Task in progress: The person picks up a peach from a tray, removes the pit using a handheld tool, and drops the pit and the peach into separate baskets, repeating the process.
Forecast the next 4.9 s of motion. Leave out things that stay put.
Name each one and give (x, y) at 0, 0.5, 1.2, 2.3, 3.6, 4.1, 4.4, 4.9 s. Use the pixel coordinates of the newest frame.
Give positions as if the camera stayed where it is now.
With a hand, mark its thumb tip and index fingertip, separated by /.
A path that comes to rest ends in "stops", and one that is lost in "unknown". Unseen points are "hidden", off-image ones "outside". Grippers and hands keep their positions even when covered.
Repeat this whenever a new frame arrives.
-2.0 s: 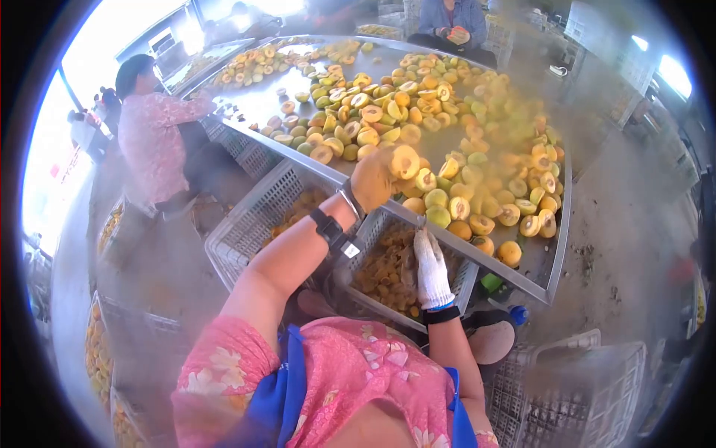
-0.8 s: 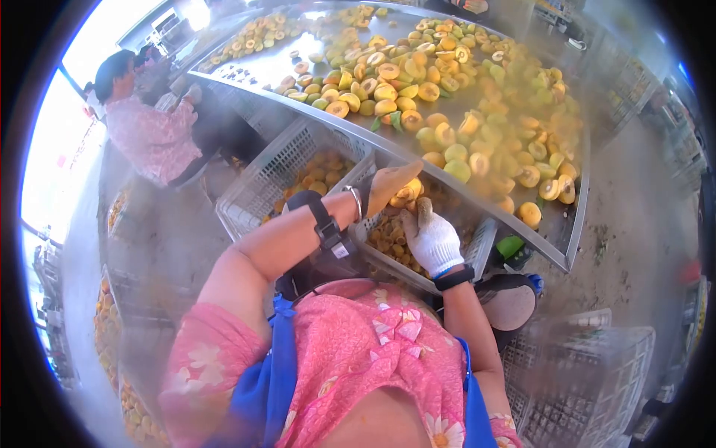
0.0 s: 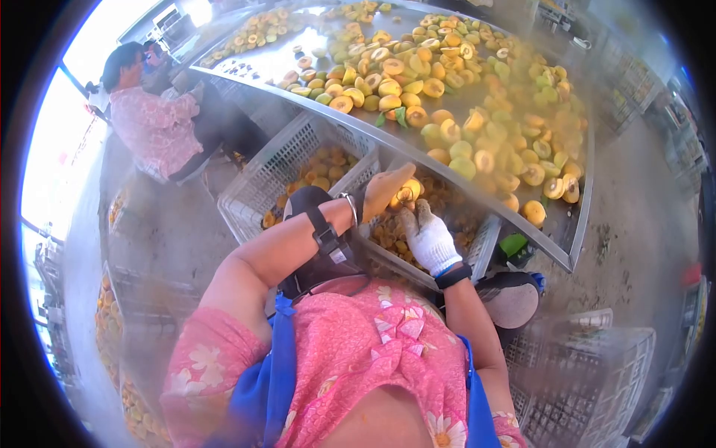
metal pitting tool: (411, 205) (413, 195) (401, 209) (403, 207) (422, 189) (432, 178) (426, 181) (425, 190)
orange peach half: (416, 115) (416, 115) (416, 115) (416, 115) (416, 115) (417, 113) (411, 149) (419, 178)
left hand: (412, 166)/(420, 190) (402, 164)/(418, 179) (403, 155)/(419, 185) (403, 151)/(419, 175) (404, 112)/(403, 95) (419, 120)/(419, 106) (401, 133)/(411, 129) (417, 163)/(426, 162)
right hand: (404, 213)/(414, 207) (406, 203)/(410, 203) (404, 212)/(392, 224) (403, 212)/(392, 215) (434, 194)/(414, 203) (436, 187)/(417, 198) (421, 191)/(417, 192) (419, 198)/(420, 197)

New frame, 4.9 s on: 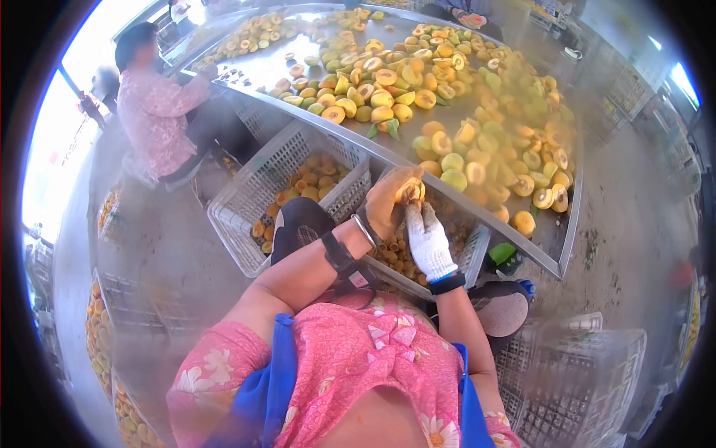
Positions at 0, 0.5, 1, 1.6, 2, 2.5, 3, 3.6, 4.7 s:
metal pitting tool: (417, 203) (410, 208) (409, 210) (399, 221) (400, 219) (398, 220) (405, 205) (428, 193) (411, 220)
orange peach half: (412, 190) (411, 190) (410, 195) (403, 207) (400, 207) hidden hidden hidden hidden
yellow peach half: (433, 130) (433, 130) (433, 130) (433, 130) (433, 130) (433, 130) (432, 126) (414, 133) (418, 208)
left hand: (410, 176)/(419, 175) (405, 166)/(417, 180) (400, 163)/(417, 180) (410, 172)/(415, 207) (403, 165)/(415, 199) (335, 123)/(333, 114) (434, 136)/(443, 128) (416, 141)/(418, 120) (428, 175)/(429, 204)
right hand: (412, 211)/(413, 209) (405, 214)/(407, 210) (403, 215)/(400, 213) (401, 224)/(388, 238) (411, 222)/(393, 240) (402, 222)/(391, 239) (408, 210)/(398, 227) (427, 200)/(420, 204) (412, 224)/(398, 234)

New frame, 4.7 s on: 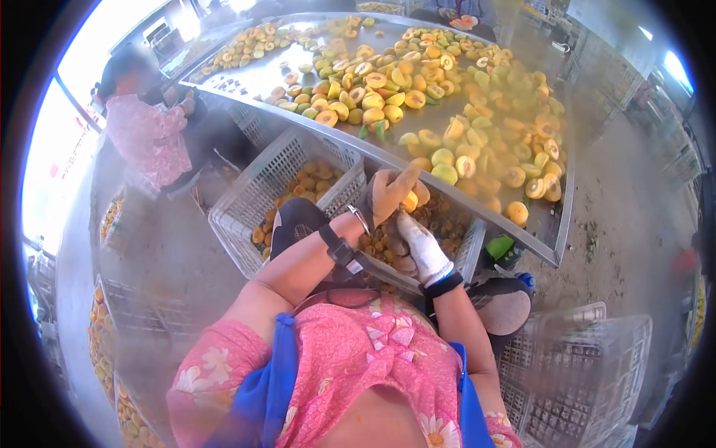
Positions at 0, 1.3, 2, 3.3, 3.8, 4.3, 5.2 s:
metal pitting tool: (402, 213) (419, 187) (412, 200) (401, 212) (414, 198) (416, 203) (407, 195)
yellow-green peach half: (409, 140) (409, 144) (409, 186) hidden hidden hidden hidden
yellow peach half: hidden hidden (417, 151) (417, 151) (418, 149) (390, 135) hidden
left hand: (415, 167)/(419, 196) (407, 136)/(422, 131) (404, 176)/(418, 173) (343, 133)/(346, 134) (422, 153)/(423, 138) (388, 139)/(393, 129) (387, 118)/(376, 111)
right hand: (403, 216)/(390, 227) (419, 197)/(409, 206) (407, 206)/(405, 202) (414, 216)/(397, 230) (424, 205)/(404, 216) (424, 209)/(404, 220) (417, 202)/(399, 213)

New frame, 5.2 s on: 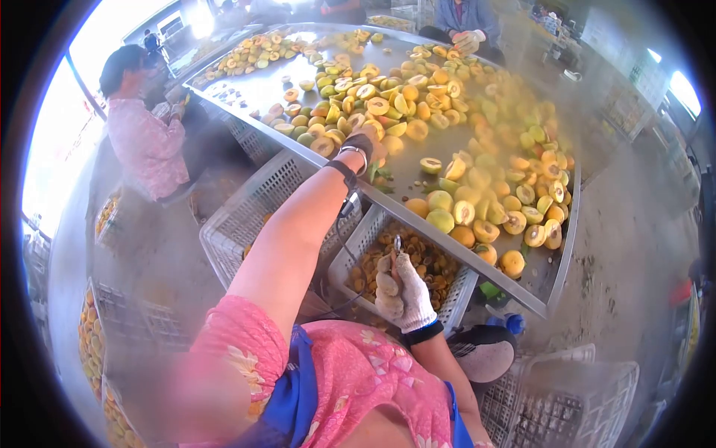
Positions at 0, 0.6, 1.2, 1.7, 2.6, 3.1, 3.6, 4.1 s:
metal pitting tool: (397, 248) (381, 236) (378, 239) (369, 246) (369, 256) (380, 241) (393, 233) (396, 240)
yellow peach half: (375, 143) (365, 202) (369, 225) (361, 230) (372, 240) hidden hidden hidden
orange peach half: (393, 144) (393, 144) (393, 144) (393, 144) (393, 144) (393, 144) (392, 174) (380, 212)
left hand: (385, 152)/(374, 142) (352, 202)/(369, 183) (356, 213)/(371, 209) (340, 202)/(372, 211) (364, 201)/(385, 225) (352, 166)/(345, 150) (391, 171)/(392, 163) (365, 201)/(382, 197)
right hand: (407, 255)/(387, 266) (380, 247)/(375, 255) (371, 249)/(378, 252) (362, 256)/(366, 256) (383, 258)/(364, 275) (393, 245)/(373, 256) (402, 238)/(381, 250) (393, 250)/(384, 251)

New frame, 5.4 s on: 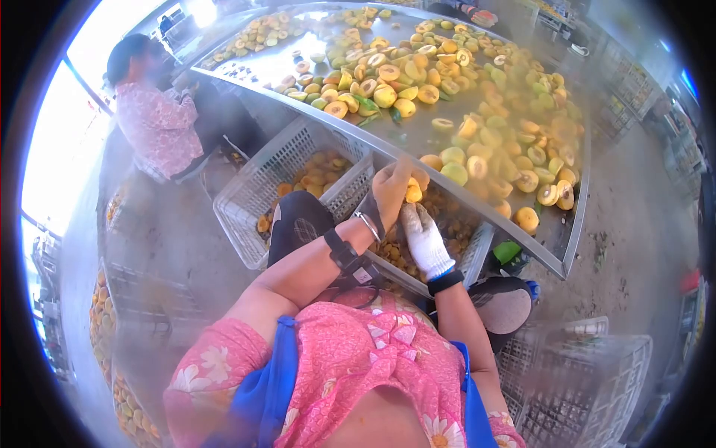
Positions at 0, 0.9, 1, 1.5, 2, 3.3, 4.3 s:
metal pitting tool: (411, 205) (400, 205) (401, 203) (405, 190) (404, 188) (418, 189) (399, 190)
orange peach half: (412, 190) (344, 155) hidden hidden hidden hidden hidden
yellow-green peach half: (442, 124) (442, 124) (442, 124) (442, 124) (442, 124) (443, 125) (384, 159)
left hand: (404, 156)/(422, 180) (339, 128)/(353, 142) (330, 117)/(332, 117) (373, 118)/(381, 109) (403, 145)/(405, 128) (447, 121)/(435, 113) (365, 142)/(388, 142)
right hand: (405, 209)/(401, 210) (414, 207)/(395, 223) (414, 206)/(395, 221) (416, 196)/(396, 210) (416, 194)/(394, 208) (428, 196)/(404, 206) (397, 201)/(396, 208)

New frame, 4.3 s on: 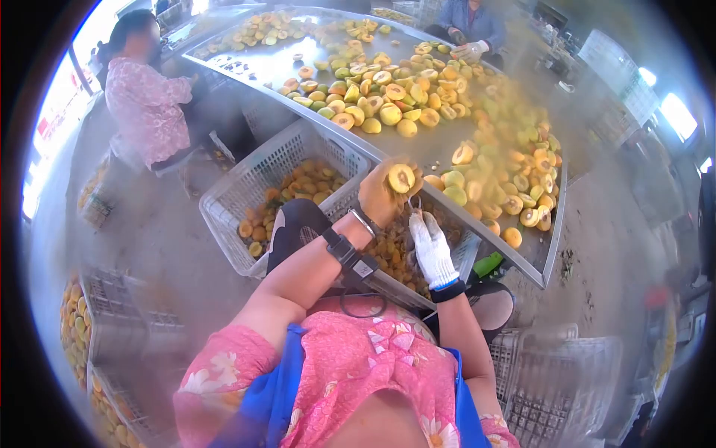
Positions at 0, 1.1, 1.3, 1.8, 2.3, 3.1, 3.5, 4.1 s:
metal pitting tool: (415, 207) (416, 217) (413, 222) (409, 220) (404, 243) hidden hidden hidden
yellow-green peach half: (402, 178) (424, 199) (420, 209) (395, 187) hidden hidden hidden hidden
bunch of peach halves: (509, 129) (509, 129) (509, 129) (509, 129) (509, 129) (509, 129) (489, 121) (445, 135)
left hand: (388, 161)/(407, 162) (418, 177)/(430, 195) (427, 177)/(433, 210) (384, 152)/(405, 174) (342, 118)/(332, 105) (378, 114)/(370, 103) (373, 116)/(370, 106) (367, 117)/(365, 108)
right hand: (414, 217)/(410, 224) (412, 223)/(404, 223) (414, 228)/(402, 237) (418, 224)/(405, 241) (401, 248)/(406, 247) (551, 161)/(558, 167) (502, 136)/(508, 141) (543, 189)/(550, 189)

